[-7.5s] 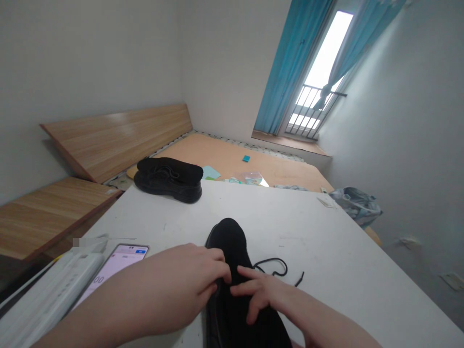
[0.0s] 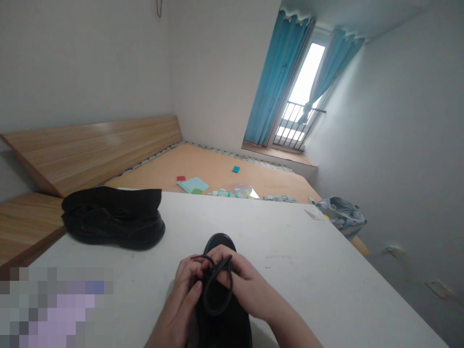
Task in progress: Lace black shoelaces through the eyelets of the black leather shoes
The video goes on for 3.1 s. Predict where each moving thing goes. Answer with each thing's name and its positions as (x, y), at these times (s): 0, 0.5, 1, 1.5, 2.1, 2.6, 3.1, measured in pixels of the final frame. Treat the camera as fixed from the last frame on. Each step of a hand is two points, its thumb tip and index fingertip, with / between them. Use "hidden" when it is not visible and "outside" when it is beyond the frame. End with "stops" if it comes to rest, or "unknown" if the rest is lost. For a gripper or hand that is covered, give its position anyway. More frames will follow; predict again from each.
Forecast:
black leather shoe: hidden (211, 286) (212, 297) (221, 320) (225, 320) (223, 325) (210, 309)
black shoelace: (217, 282) (292, 246) (290, 306) (283, 307) stops
black insole: hidden (229, 287) (231, 292) (251, 280) (264, 297) outside hidden
right hand: (211, 276)/(211, 280) (277, 235)/(277, 251) (252, 277)/(246, 285) (263, 278)/(266, 290) (273, 328)/(272, 328) outside (214, 324)/(209, 306)

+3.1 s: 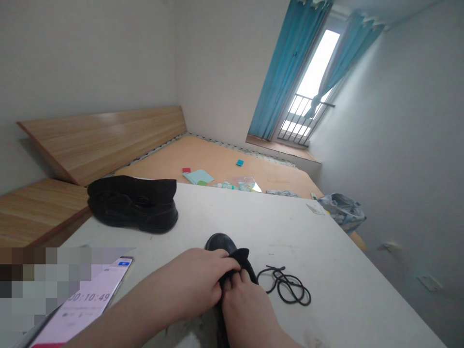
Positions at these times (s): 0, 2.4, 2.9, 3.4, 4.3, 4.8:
black leather shoe: (226, 280) (226, 282) (231, 291) (234, 295) (241, 278) (248, 312)
black shoelace: (284, 285) (284, 285) (284, 285) (284, 285) (285, 278) (264, 271)
left hand: (214, 281)/(240, 275) (211, 291)/(242, 273) (211, 290)/(243, 276) (220, 289)/(244, 277) (259, 323)/(257, 321) (255, 263)/(258, 277)

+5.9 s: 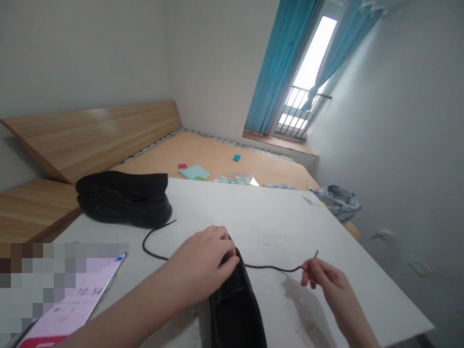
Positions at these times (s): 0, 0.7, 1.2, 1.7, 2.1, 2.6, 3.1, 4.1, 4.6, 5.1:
black leather shoe: (233, 298) (234, 292) (234, 292) (236, 292) (234, 288) (232, 289) (232, 289) (221, 287) (220, 285) (226, 285)
black shoelace: (250, 266) (191, 248) (191, 252) (193, 251) (252, 262) (254, 264) (265, 286) (196, 249) (200, 240) (225, 263)
left hand: (232, 251)/(228, 258) (238, 266)/(238, 261) (241, 259)/(244, 263) (243, 247)/(244, 256) (227, 227)/(227, 232) (191, 229)/(187, 221) (217, 249)/(219, 254) (200, 264)/(205, 269) (208, 261)/(214, 255) (220, 259)/(229, 267)
right hand: (308, 259)/(303, 272) (251, 264)/(243, 264) (248, 261)/(244, 269) (252, 255)/(246, 252) (273, 239)/(269, 252) (336, 261)/(328, 278) (393, 286)/(379, 298) (229, 272)/(215, 260) (224, 267)/(215, 269) (229, 259)/(228, 266)

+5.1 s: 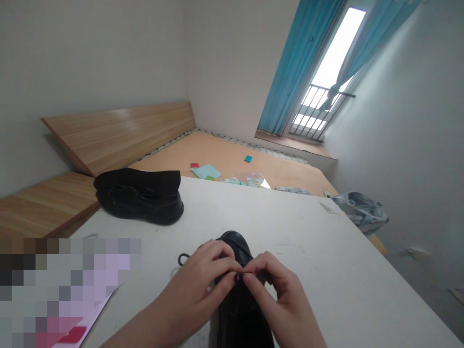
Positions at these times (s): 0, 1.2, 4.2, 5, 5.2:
black leather shoe: (239, 302) (238, 295) (238, 295) (238, 295) (245, 309)
black shoelace: (239, 276) (233, 261) (254, 230) (239, 269) (237, 282)
left hand: (233, 270)/(242, 280) (231, 258)/(235, 260) (221, 261)/(226, 269) (235, 268)/(241, 257) (245, 286)/(253, 290)
right hand: (243, 272)/(242, 279) (237, 262)/(236, 267) (277, 183)/(271, 195) (278, 280)/(272, 289) (277, 294)/(272, 302)

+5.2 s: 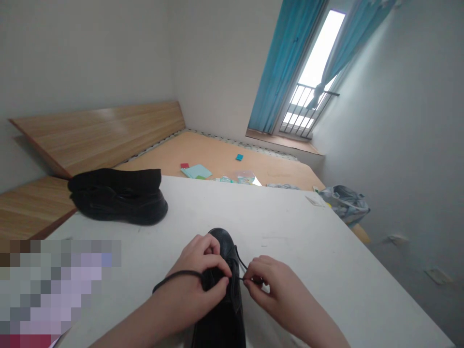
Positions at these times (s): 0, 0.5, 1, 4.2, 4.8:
black leather shoe: (223, 300) (223, 307) (220, 305) (215, 261) (215, 261)
black shoelace: (214, 274) (215, 277) (217, 272) (221, 253) (214, 255)
left hand: (220, 276)/(228, 280) (228, 277)/(233, 279) (222, 261)/(221, 272) unknown
right hand: (254, 282)/(248, 290) (248, 279)/(244, 288) (230, 274)/(231, 285) (225, 240)/(227, 245) (203, 259)/(214, 266)

